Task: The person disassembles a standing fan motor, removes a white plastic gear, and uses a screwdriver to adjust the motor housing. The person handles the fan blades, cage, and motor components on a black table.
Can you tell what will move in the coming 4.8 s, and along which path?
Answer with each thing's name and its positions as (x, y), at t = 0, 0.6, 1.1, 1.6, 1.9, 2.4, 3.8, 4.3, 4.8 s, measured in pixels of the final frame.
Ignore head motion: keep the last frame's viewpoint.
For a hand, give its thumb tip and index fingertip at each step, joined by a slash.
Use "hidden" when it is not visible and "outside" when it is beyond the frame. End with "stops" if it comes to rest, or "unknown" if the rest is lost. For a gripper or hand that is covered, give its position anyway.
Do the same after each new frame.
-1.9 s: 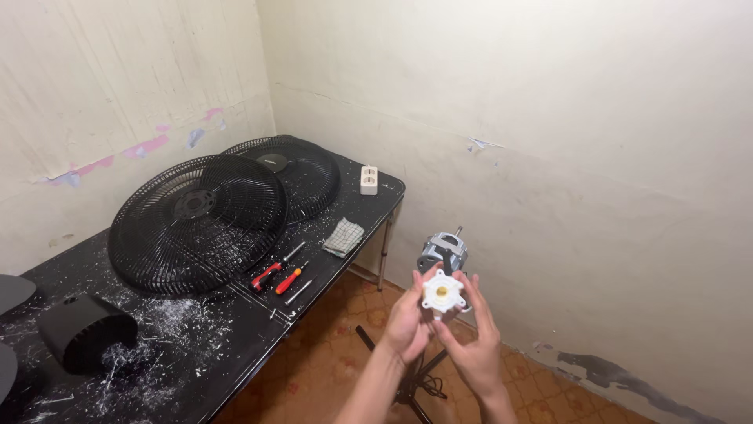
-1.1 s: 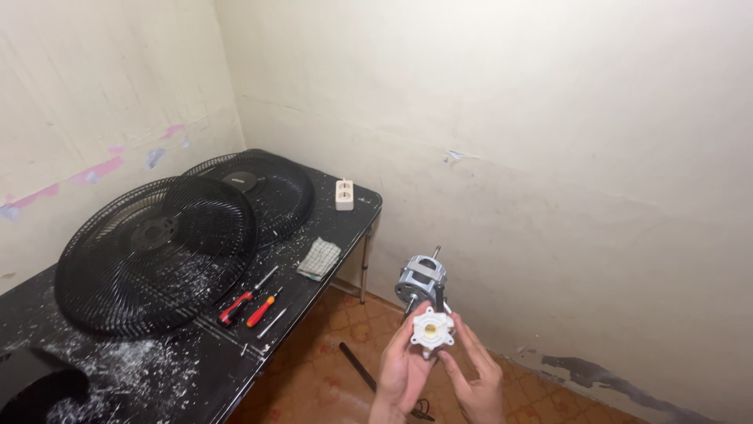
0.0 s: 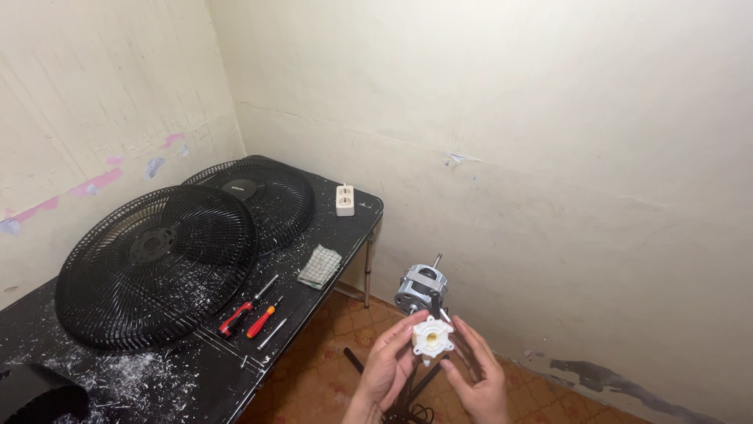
white plastic gearbox: (432, 338) (452, 334) (462, 347) (452, 344) (442, 343) (435, 355) (261, 404) outside outside
left hand: (408, 328)/(426, 314) (400, 340)/(416, 317) (413, 363)/(434, 341) (435, 376)/(420, 333) (435, 388)/(418, 323) (420, 370)/(423, 326) outside/(235, 382) outside outside
right hand: (444, 363)/(459, 321) (478, 337)/(448, 316) (486, 341)/(461, 331) (476, 355)/(455, 318) (448, 373)/(461, 328) (424, 377)/(449, 335) (290, 409)/(269, 385) outside/(151, 420) outside

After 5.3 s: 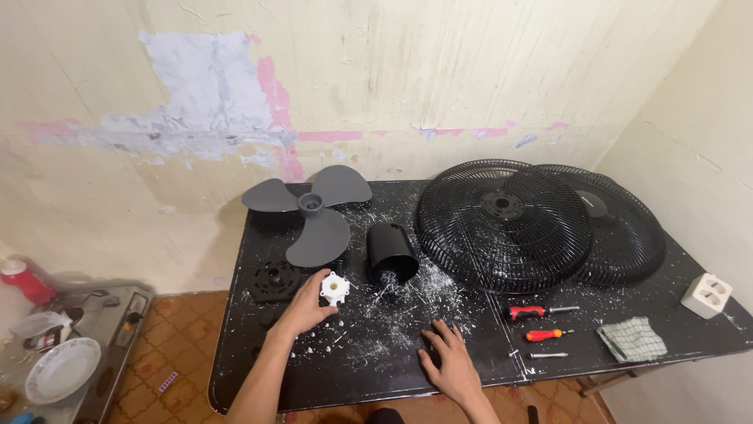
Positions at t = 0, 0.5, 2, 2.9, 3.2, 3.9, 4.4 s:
left hand: (337, 311)/(326, 269) (331, 309)/(324, 261) (333, 311)/(314, 262) (513, 338)/(514, 335) outside outside outside
right hand: (421, 352)/(425, 331) (422, 352)/(426, 332) (422, 354)/(426, 332) outside outside outside outside

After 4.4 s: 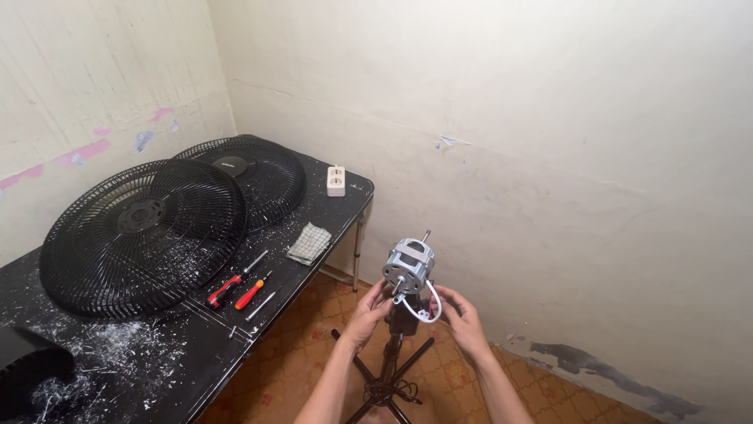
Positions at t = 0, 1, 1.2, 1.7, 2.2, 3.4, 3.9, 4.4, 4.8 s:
left hand: (393, 300)/(391, 275) (424, 307)/(410, 289) (416, 308)/(402, 285) (402, 303)/(394, 294) (408, 308)/(406, 312) (400, 300)/(368, 245) (417, 293)/(395, 231) (426, 291)/(403, 251) (414, 289)/(388, 252)
right hand: (441, 300)/(433, 287) (431, 305)/(417, 309) (427, 309)/(416, 308) (425, 311)/(415, 315) (424, 309)/(412, 312) (456, 274)/(450, 267) (415, 337)/(418, 297) (390, 316)/(400, 306) (381, 318)/(395, 298)

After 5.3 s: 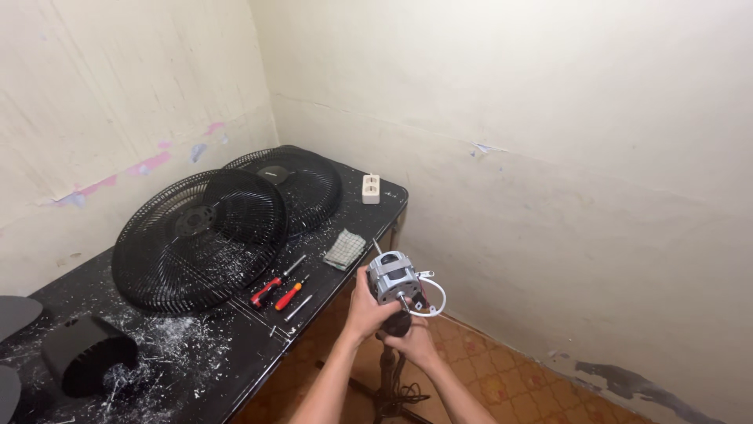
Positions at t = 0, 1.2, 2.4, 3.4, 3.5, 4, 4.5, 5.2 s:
small silver screws: (282, 331) (282, 331) (275, 331) hidden hidden (234, 373) outside outside
left hand: (407, 300)/(380, 267) (413, 305)/(369, 274) (284, 330)/(274, 318) (265, 330)/(268, 327) (266, 330)/(267, 328) (241, 367)/(236, 362) outside outside
right hand: (382, 335)/(387, 320) (406, 290)/(395, 252) (392, 296)/(405, 257) (444, 282)/(449, 260) (449, 294)/(450, 279) (297, 364)/(286, 353) outside (203, 407)/(196, 399)

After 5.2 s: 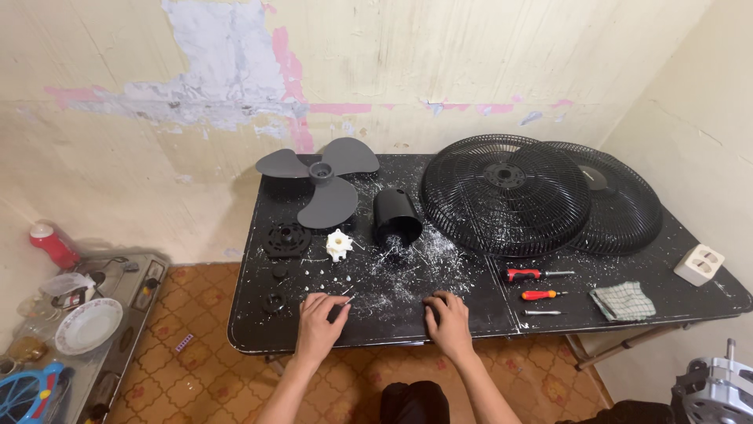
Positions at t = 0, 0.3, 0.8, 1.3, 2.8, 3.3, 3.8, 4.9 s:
silver fan motor on black stand: (720, 392) (720, 392) (720, 392) (720, 392) (720, 392) (720, 392) (720, 392) (699, 375)
red and orange screwdriver: (540, 294) (540, 294) (540, 294) (540, 294) (548, 296) (610, 307) outside outside
left hand: (348, 307)/(345, 301) (349, 309)/(346, 302) (375, 288)/(369, 285) (377, 296)/(375, 274) (540, 300)/(537, 291) (600, 318)/(599, 304) outside outside/(669, 400)
right hand: (428, 310)/(427, 301) (430, 311)/(429, 301) (430, 312)/(429, 302) (430, 313)/(429, 302) outside outside outside outside

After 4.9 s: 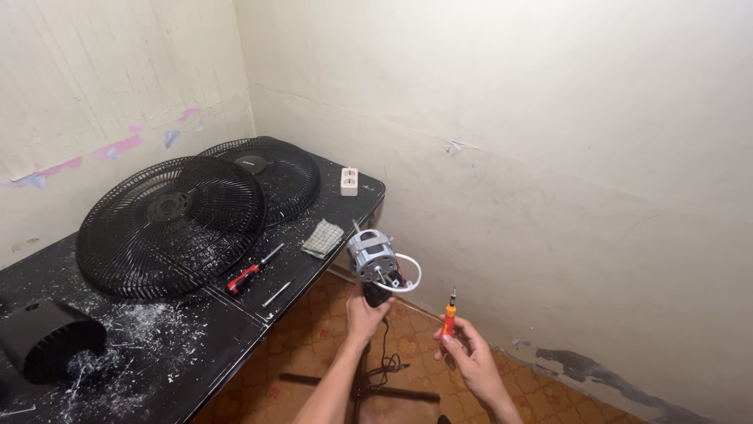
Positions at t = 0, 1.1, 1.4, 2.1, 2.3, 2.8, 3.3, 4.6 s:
red and orange screwdriver: (449, 319) (444, 331) (440, 310) (410, 294) (409, 293) (407, 296) (413, 294) (403, 300)
left hand: (391, 300)/(375, 281) (386, 287)/(331, 247) (381, 283)/(341, 258) (377, 287)/(363, 278) (375, 288)/(363, 279) (376, 288)/(364, 278) (379, 286)/(366, 278) (371, 288)/(361, 281)
right hand: (447, 337)/(441, 319) (445, 348)/(442, 332) (448, 316)/(443, 308) (427, 295)/(418, 297) (426, 294)/(417, 296) (422, 299)/(416, 296) (426, 298)/(420, 294) (419, 307)/(410, 302)

